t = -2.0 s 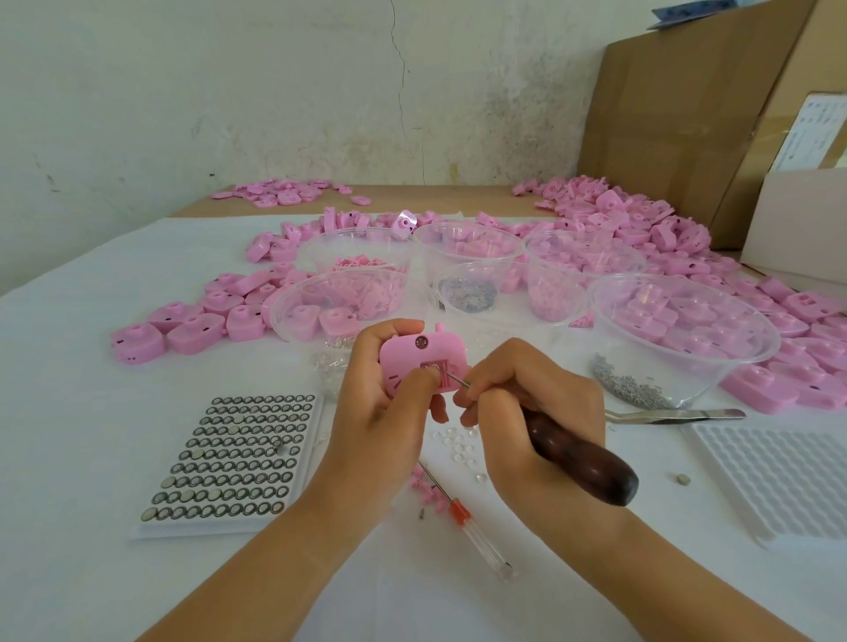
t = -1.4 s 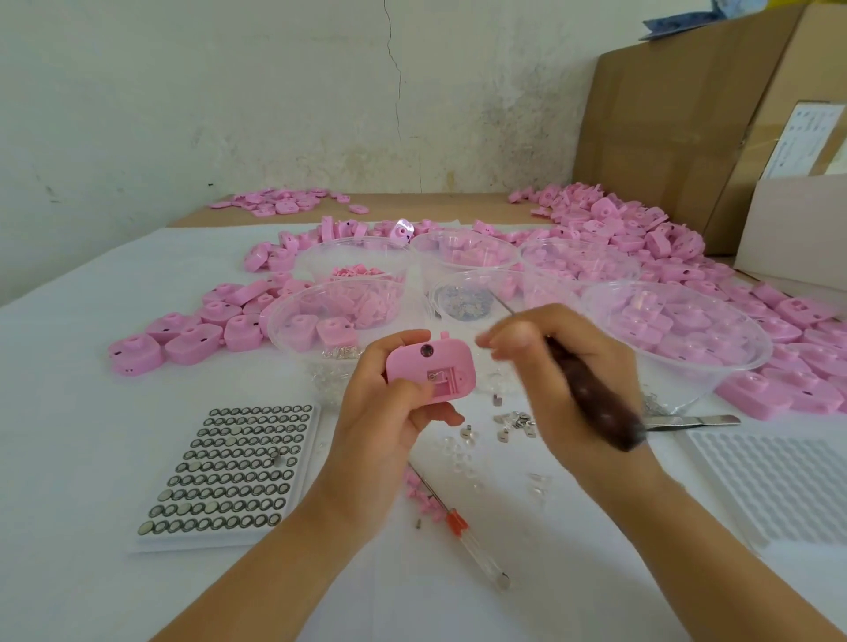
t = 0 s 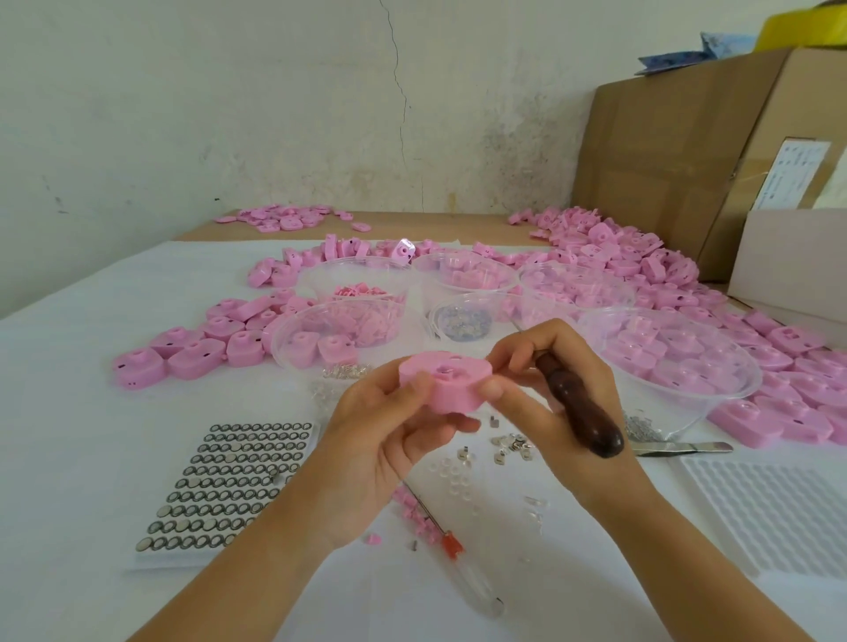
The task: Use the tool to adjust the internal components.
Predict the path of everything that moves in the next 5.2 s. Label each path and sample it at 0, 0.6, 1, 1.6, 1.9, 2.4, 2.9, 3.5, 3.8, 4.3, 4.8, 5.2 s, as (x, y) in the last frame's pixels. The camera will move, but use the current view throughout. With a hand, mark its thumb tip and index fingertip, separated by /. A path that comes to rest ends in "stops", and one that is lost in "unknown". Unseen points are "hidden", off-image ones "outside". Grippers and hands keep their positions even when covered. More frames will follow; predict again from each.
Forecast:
pink plastic toy camera: (446, 380) (457, 397) (466, 398) (449, 402) (432, 407) (448, 443) (452, 454) (452, 464) (450, 469) (485, 493) (523, 513) (524, 517)
awl with dark wooden handle: (570, 394) (549, 385) (563, 379) (550, 386) (535, 395) (612, 373) (571, 377) (565, 379) (560, 385) (616, 349) (670, 462) (654, 460)
left hand: (452, 379)/(469, 369) (444, 368)/(492, 412) (493, 409)/(472, 398) (447, 414)/(471, 385) (436, 418)/(446, 385) (444, 460)/(468, 434) (449, 472)/(489, 439) (444, 479)/(477, 449) (443, 483)/(476, 457) (525, 553)/(497, 459) (559, 574)/(532, 490) (564, 578)/(537, 520)
right hand: (473, 380)/(505, 367) (462, 398)/(492, 385) (478, 377)/(508, 378) (468, 400)/(495, 391) (447, 419)/(477, 407) (524, 369)/(519, 382) (482, 381)/(518, 418) (482, 394)/(511, 424) (478, 407)/(511, 434) (525, 369)/(542, 386) (577, 454)/(634, 482) (583, 474)/(631, 488)

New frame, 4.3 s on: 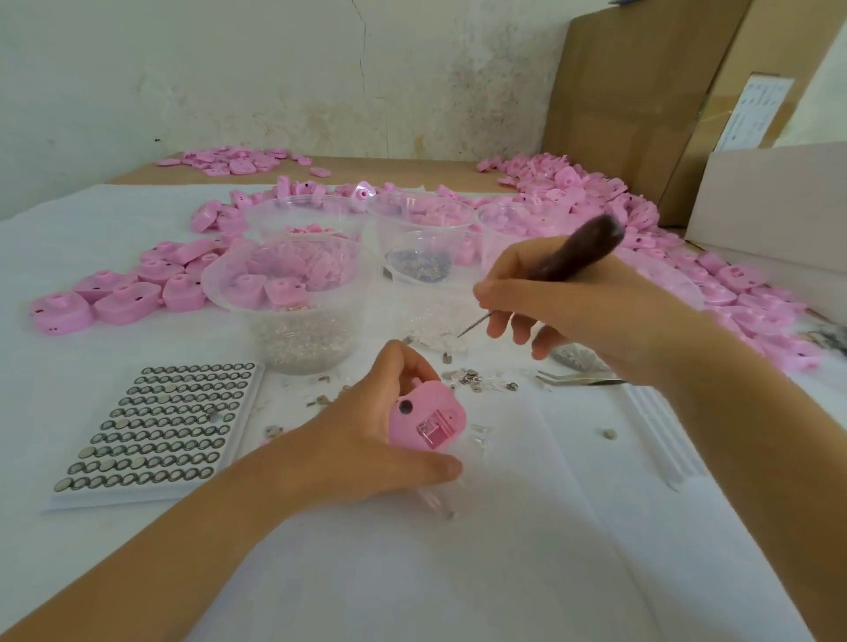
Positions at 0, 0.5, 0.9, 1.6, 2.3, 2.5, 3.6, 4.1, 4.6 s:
pink plastic toy camera: (426, 418) (462, 435) (465, 439) (458, 440) (462, 442) (463, 444) (469, 448) stops
awl with dark wooden handle: (557, 266) (605, 377) (590, 377) (576, 392) (577, 396) (579, 397) (609, 407) (598, 423) (601, 430)
left hand: (463, 471)/(440, 386) (493, 487)/(473, 414) (499, 491)/(477, 442) (498, 484)/(469, 441) (496, 484)/(467, 446) (494, 481)/(468, 448) (480, 485)/(477, 433) stops
right hand: (466, 291)/(483, 309) (517, 376)/(569, 398) (522, 394)/(567, 406) (507, 420)/(546, 421) (502, 422)/(540, 431) (502, 421)/(540, 432) (520, 394)/(549, 427) (497, 413)/(538, 447) (499, 422)/(551, 452)

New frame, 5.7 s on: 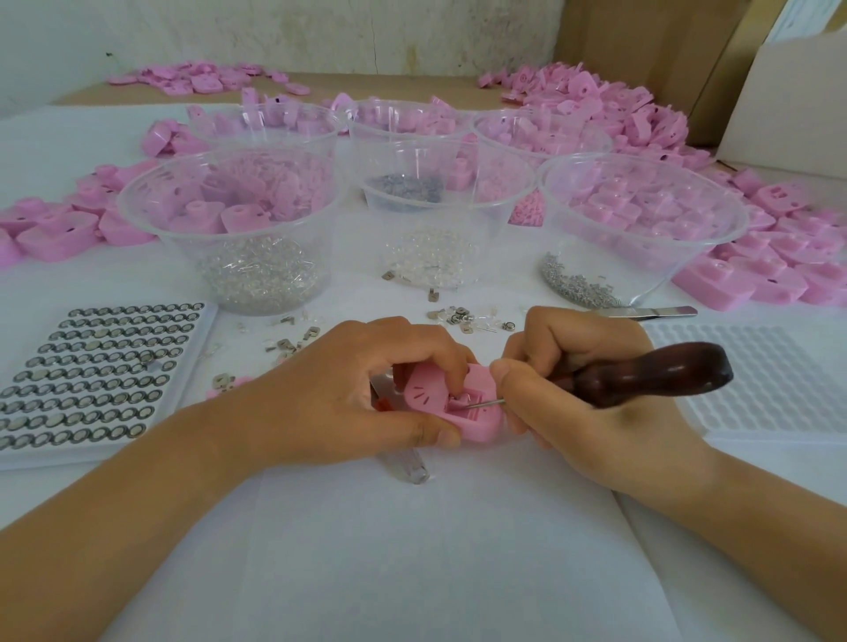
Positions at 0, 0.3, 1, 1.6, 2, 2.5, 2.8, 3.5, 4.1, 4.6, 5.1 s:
pink plastic toy camera: (454, 401) (456, 400) (455, 401) (454, 400) (454, 399) (453, 399) (455, 398) (454, 398) (454, 399) (453, 398) (395, 326)
awl with dark wooden handle: (615, 380) (626, 381) (612, 389) (613, 383) (622, 397) (612, 392) (611, 392) (615, 385) (616, 398) (612, 393) (615, 305)
left hand: (468, 443)/(475, 380) (469, 440)/(475, 377) (471, 442)/(477, 382) (469, 441)/(476, 377) (469, 451)/(473, 378) (471, 441)/(469, 382) (469, 442)/(471, 379) (471, 445)/(482, 383) (473, 443)/(479, 379) (477, 449)/(481, 378) (426, 349)/(420, 284)
right hand: (492, 365)/(555, 396) (500, 364)/(562, 395) (486, 358)/(546, 402) (485, 362)/(544, 403) (492, 364)/(559, 403) (487, 362)/(552, 402) (486, 363)/(551, 402) (485, 363)/(551, 400) (494, 358)/(554, 402) (493, 359)/(547, 408) (511, 240)/(510, 296)

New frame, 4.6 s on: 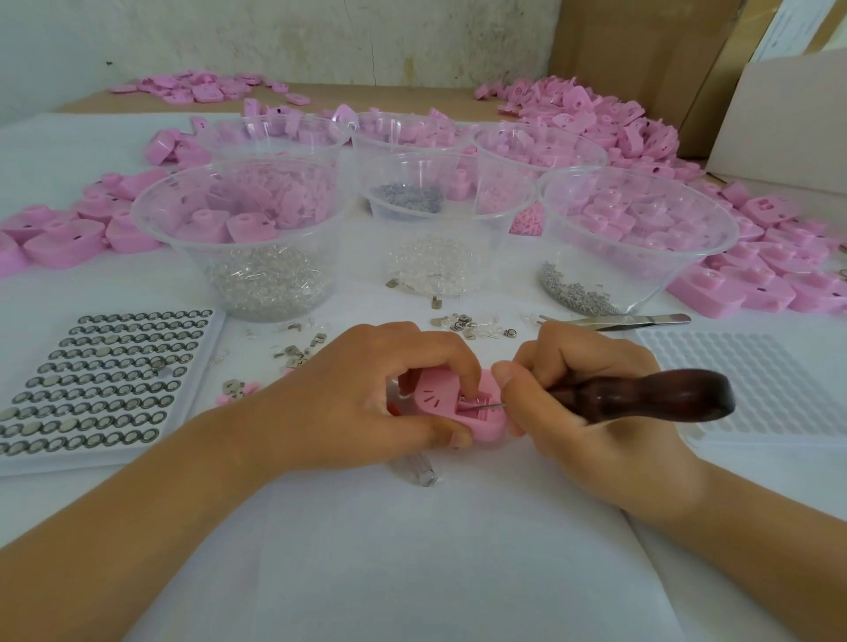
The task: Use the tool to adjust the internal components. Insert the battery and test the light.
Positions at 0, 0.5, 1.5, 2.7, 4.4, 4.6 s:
pink plastic toy camera: (459, 402) (404, 333) (377, 306) (395, 287) (332, 244) (287, 220)
awl with dark wooden handle: (614, 397) (615, 313) (522, 311) (523, 304) (516, 332) (490, 371)
small metal contact piece: hidden hidden (449, 306) (446, 262) hidden hidden
left hand: (484, 452)/(486, 383) (435, 355)/(429, 292) (411, 326)/(409, 256) (423, 305)/(421, 231) (379, 267)/(347, 178) (338, 242)/(298, 152)
right hand: (500, 365)/(552, 411) (517, 251)/(514, 304) (453, 313)/(477, 288) (442, 275)/(490, 267) (483, 321)/(510, 338) (398, 362)/(437, 348)

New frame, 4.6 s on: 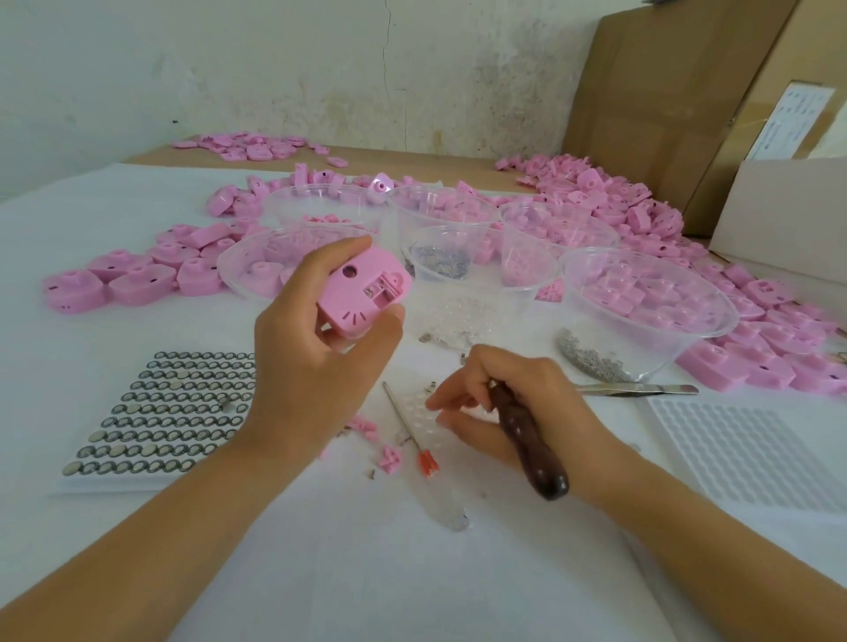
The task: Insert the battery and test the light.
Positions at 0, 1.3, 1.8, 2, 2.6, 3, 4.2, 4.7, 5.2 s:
pink plastic toy camera: (363, 291) (418, 355) (428, 361) (430, 362) (444, 371) (442, 370) (422, 363) (431, 367) (440, 376)
awl with dark wooden handle: (520, 428) (557, 388) (556, 380) (551, 392) (552, 387) (545, 402) (624, 415) (594, 379) (541, 415)
left hand: (400, 309)/(379, 241) (466, 378)/(435, 311) (482, 391)/(446, 318) (486, 391)/(446, 313) (491, 411)/(470, 321) (491, 411)/(464, 322) (473, 401)/(430, 323) (488, 412)/(440, 327) (498, 422)/(454, 325)
right hand: (436, 414)/(477, 404) (469, 352)/(523, 362) (468, 357)/(523, 349) (468, 353)/(523, 359) (464, 351)/(525, 356) (469, 357)/(522, 366) (631, 433)/(621, 412) (517, 373)/(568, 365) (485, 374)/(486, 374)

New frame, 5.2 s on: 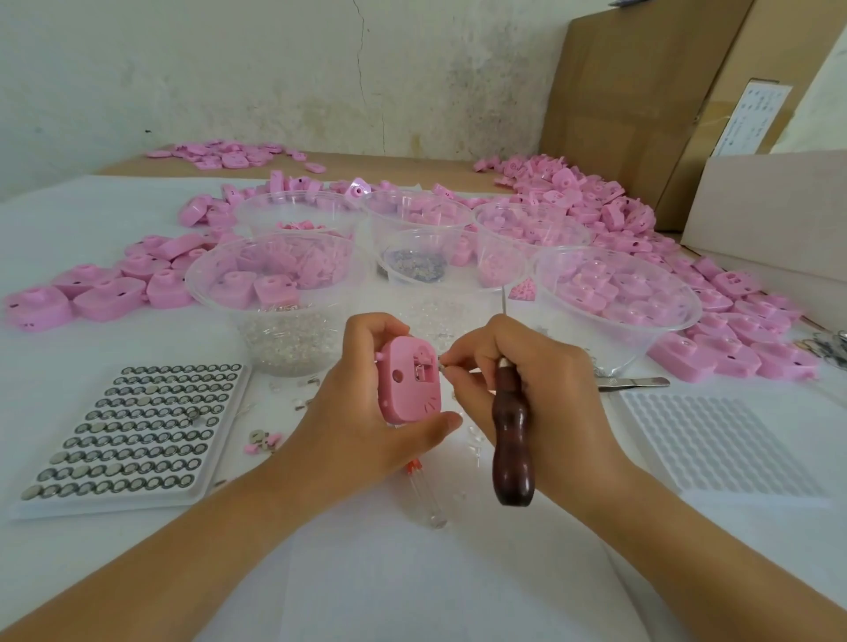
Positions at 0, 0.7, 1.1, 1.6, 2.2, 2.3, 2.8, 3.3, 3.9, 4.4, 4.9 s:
pink plastic toy camera: (409, 380) (408, 383) (394, 368) (386, 357) (402, 371) (405, 374) (412, 380) (414, 379) (404, 376) (390, 362) (395, 366)
awl with dark wooden handle: (510, 414) (496, 450) (579, 380) (536, 389) (570, 354) (559, 359) (502, 394) (490, 405) (535, 384) (515, 404) (490, 413)
silver button battery: (441, 364) (426, 376) hidden hidden hidden hidden hidden hidden hidden hidden hidden
left hand: (468, 424)/(421, 328) (474, 430)/(418, 335) (451, 412)/(412, 327) (446, 400)/(406, 321) (456, 417)/(423, 331) (460, 421)/(426, 336) (475, 424)/(434, 336) (469, 422)/(432, 337) (462, 420)/(423, 334) (443, 400)/(405, 324) (450, 409)/(410, 326)
right hand: (455, 376)/(453, 376) (455, 402)/(463, 408) (544, 366)/(562, 373) (515, 379)/(516, 383) (502, 349)/(529, 339) (492, 355)/(518, 344) (446, 376)/(470, 362) (455, 387)/(464, 365) (489, 354)/(491, 353) (489, 392)/(495, 397) (480, 389)/(474, 382)

